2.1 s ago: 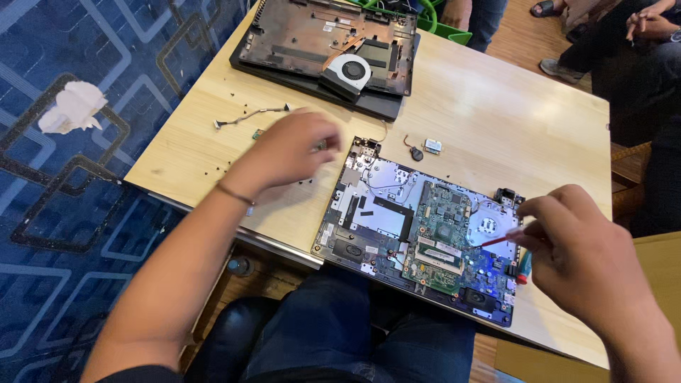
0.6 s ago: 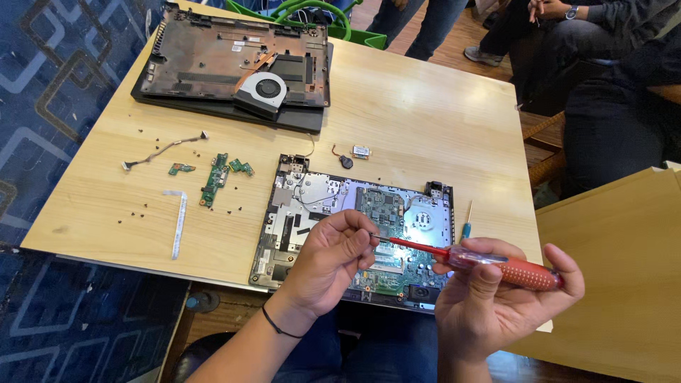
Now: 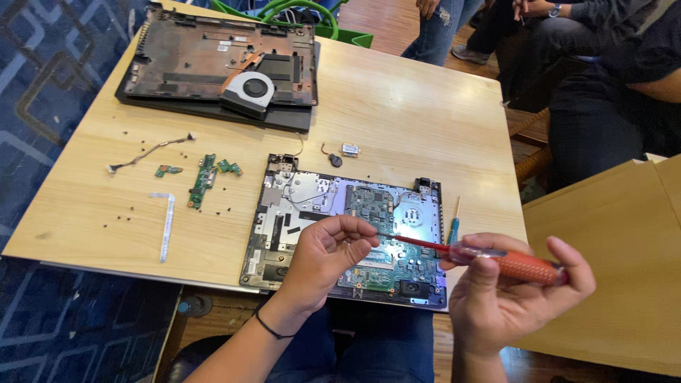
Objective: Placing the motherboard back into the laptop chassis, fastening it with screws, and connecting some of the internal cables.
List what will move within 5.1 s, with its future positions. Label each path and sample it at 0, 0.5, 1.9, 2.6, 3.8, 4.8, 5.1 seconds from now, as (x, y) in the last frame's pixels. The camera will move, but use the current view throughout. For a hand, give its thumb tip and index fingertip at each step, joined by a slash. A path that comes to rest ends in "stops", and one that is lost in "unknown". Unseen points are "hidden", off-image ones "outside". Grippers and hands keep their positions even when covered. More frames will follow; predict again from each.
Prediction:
red-handled screwdriver: (479, 256) (519, 242) (495, 214) (480, 222) (472, 222) (471, 226) (478, 226)
left hand: (373, 245)/(374, 232) (419, 289)/(427, 270) (496, 231)/(492, 216) (474, 231)/(477, 221) (466, 228)/(476, 217) (476, 225)/(478, 220) (474, 233)/(470, 230)
right hand: (485, 252)/(548, 250) (519, 231)/(565, 222) (481, 216)/(516, 221) (512, 227)/(486, 222) (505, 231)/(460, 210) (499, 235)/(473, 206) (485, 236)/(476, 220)

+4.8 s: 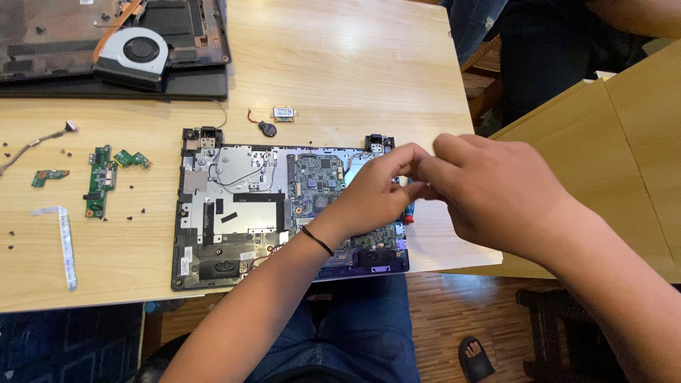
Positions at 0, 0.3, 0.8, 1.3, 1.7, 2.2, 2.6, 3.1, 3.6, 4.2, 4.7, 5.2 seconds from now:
red-handled screwdriver: (424, 186) (430, 186) (472, 186) (456, 191) (433, 193) (426, 189) (421, 193) (427, 197) (422, 203) (424, 203) (420, 201) (415, 200)
left hand: (428, 185)/(429, 179) (427, 193)/(422, 191) (389, 198)/(397, 206) (391, 192)/(403, 201) (436, 216)/(435, 195) (430, 189)/(433, 177) (429, 199)/(409, 193) (437, 213)/(423, 199) (441, 209)/(422, 198) (436, 206)/(421, 198) (424, 206)/(413, 204) (424, 208)/(410, 201)
right hand: (453, 192)/(423, 163) (438, 196)/(427, 180) (475, 184)/(478, 184) (459, 189)/(463, 191) (436, 180)/(466, 176) (443, 180)/(459, 173) (425, 185)/(446, 178) (437, 199)/(453, 186) (445, 202)/(439, 186) (447, 204)/(439, 186) (424, 194)/(448, 187) (429, 200)/(434, 185)

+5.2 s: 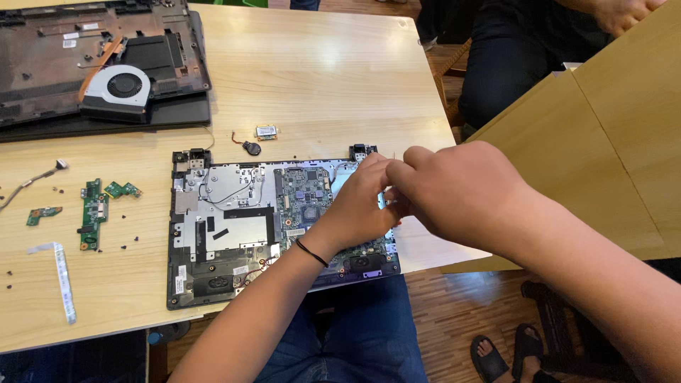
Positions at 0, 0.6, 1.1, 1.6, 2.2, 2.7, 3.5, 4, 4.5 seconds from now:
red-handled screwdriver: (396, 198) (409, 191) (406, 192) (432, 184) (486, 212) (470, 226) (456, 196) (469, 190) (477, 189)
left hand: (406, 205)/(391, 200) (398, 197)/(406, 187) (398, 192)/(400, 189) (398, 187)/(410, 180) (377, 201)/(384, 211) (381, 209)/(385, 211) (398, 184)/(407, 182) (394, 199)/(407, 193) (395, 195)/(399, 191)
right hand: (409, 196)/(412, 182) (449, 192)/(417, 172) (441, 193)/(409, 181) (432, 161)/(468, 171) (523, 201)/(508, 213) (506, 220)/(500, 218) (490, 193)/(480, 178) (517, 187)/(506, 170) (522, 188)/(511, 179)

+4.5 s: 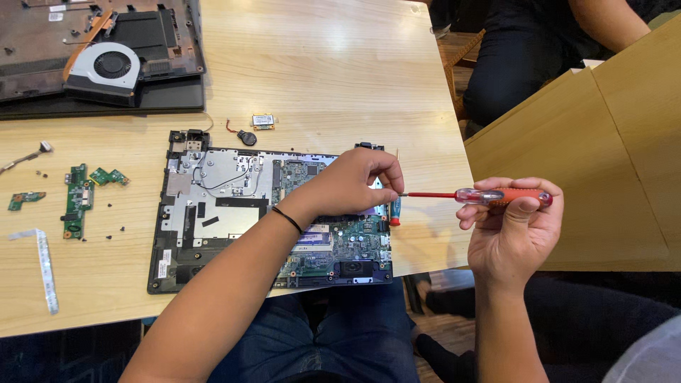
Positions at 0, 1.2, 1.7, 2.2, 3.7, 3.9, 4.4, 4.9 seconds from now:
red-handled screwdriver: (481, 197) (467, 201) (434, 203) (411, 228) (432, 312) (427, 324) (423, 296) (397, 268)
small black screw: (402, 195) (408, 179) (396, 194) (369, 222) (332, 272) (327, 270) (310, 270) hidden
left hand: (394, 196)/(398, 193) (404, 183)/(408, 164) (395, 204)/(390, 189) (370, 223)/(365, 218) (328, 272)/(327, 267) (323, 270)/(323, 265) (304, 279)/(308, 260) (315, 284)/(318, 277)
right hand: (531, 200)/(519, 188) (520, 214)/(499, 202) (471, 210)/(451, 217) (447, 234)/(429, 237) (501, 351)/(485, 311) (497, 378)/(483, 318) (488, 323)/(476, 285) (429, 260)/(432, 238)

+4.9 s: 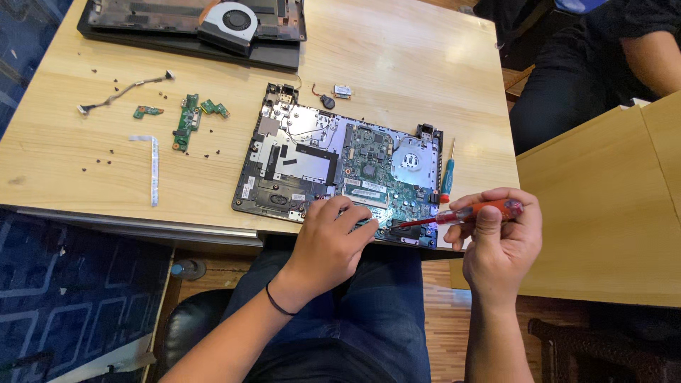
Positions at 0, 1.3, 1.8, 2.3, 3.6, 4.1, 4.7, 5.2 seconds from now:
red-handled screwdriver: (461, 216) (468, 216) (485, 228) (483, 227) (449, 227) (450, 226) (433, 211) (436, 203)
left hand: (374, 230)/(377, 224) (382, 225)/(382, 225) (386, 226)/(385, 227) (386, 228)/(385, 229) (372, 235)/(378, 230) (370, 234)/(379, 229) (370, 235)/(383, 230) (399, 223)/(405, 204)
right hand: (496, 206)/(496, 196) (518, 212)/(512, 196) (550, 232)/(538, 216) (502, 233)/(554, 199) (445, 228)/(504, 202) (447, 228)/(503, 199) (418, 213)/(456, 176) (416, 198)/(445, 192)

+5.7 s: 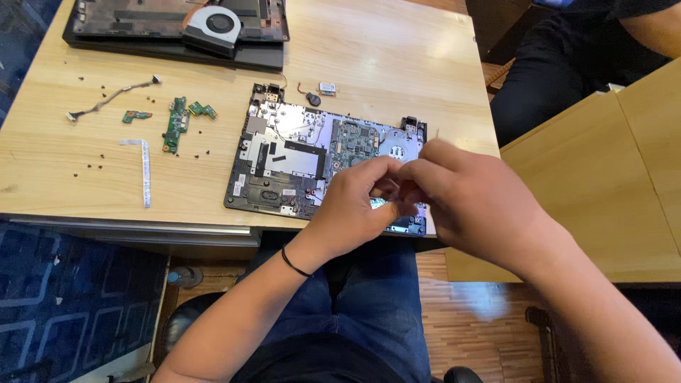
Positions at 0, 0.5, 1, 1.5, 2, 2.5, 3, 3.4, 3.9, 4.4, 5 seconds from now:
red-handled screwdriver: (408, 193) (396, 193) (396, 194) (391, 200) (389, 200) (399, 189) (422, 192) (464, 189) (499, 199) (474, 200) (472, 202)
left hand: (415, 208)/(408, 187) (400, 197)/(402, 186) (396, 198)/(397, 189) (399, 196)/(399, 204) (405, 204)/(390, 193) (399, 199)/(405, 190) (372, 196)/(380, 187) (373, 218)/(369, 224) (347, 182)/(349, 184) (225, 91)/(235, 93) (222, 96)/(231, 98)
right hand: (430, 200)/(400, 174) (426, 203)/(385, 165) (437, 205)/(399, 179) (409, 198)/(418, 186) (408, 208)/(394, 187) (434, 197)/(392, 174) (441, 188)/(426, 180) (493, 184)/(482, 178) (528, 203)/(520, 200) (506, 202)/(500, 199) (503, 204)/(498, 199)

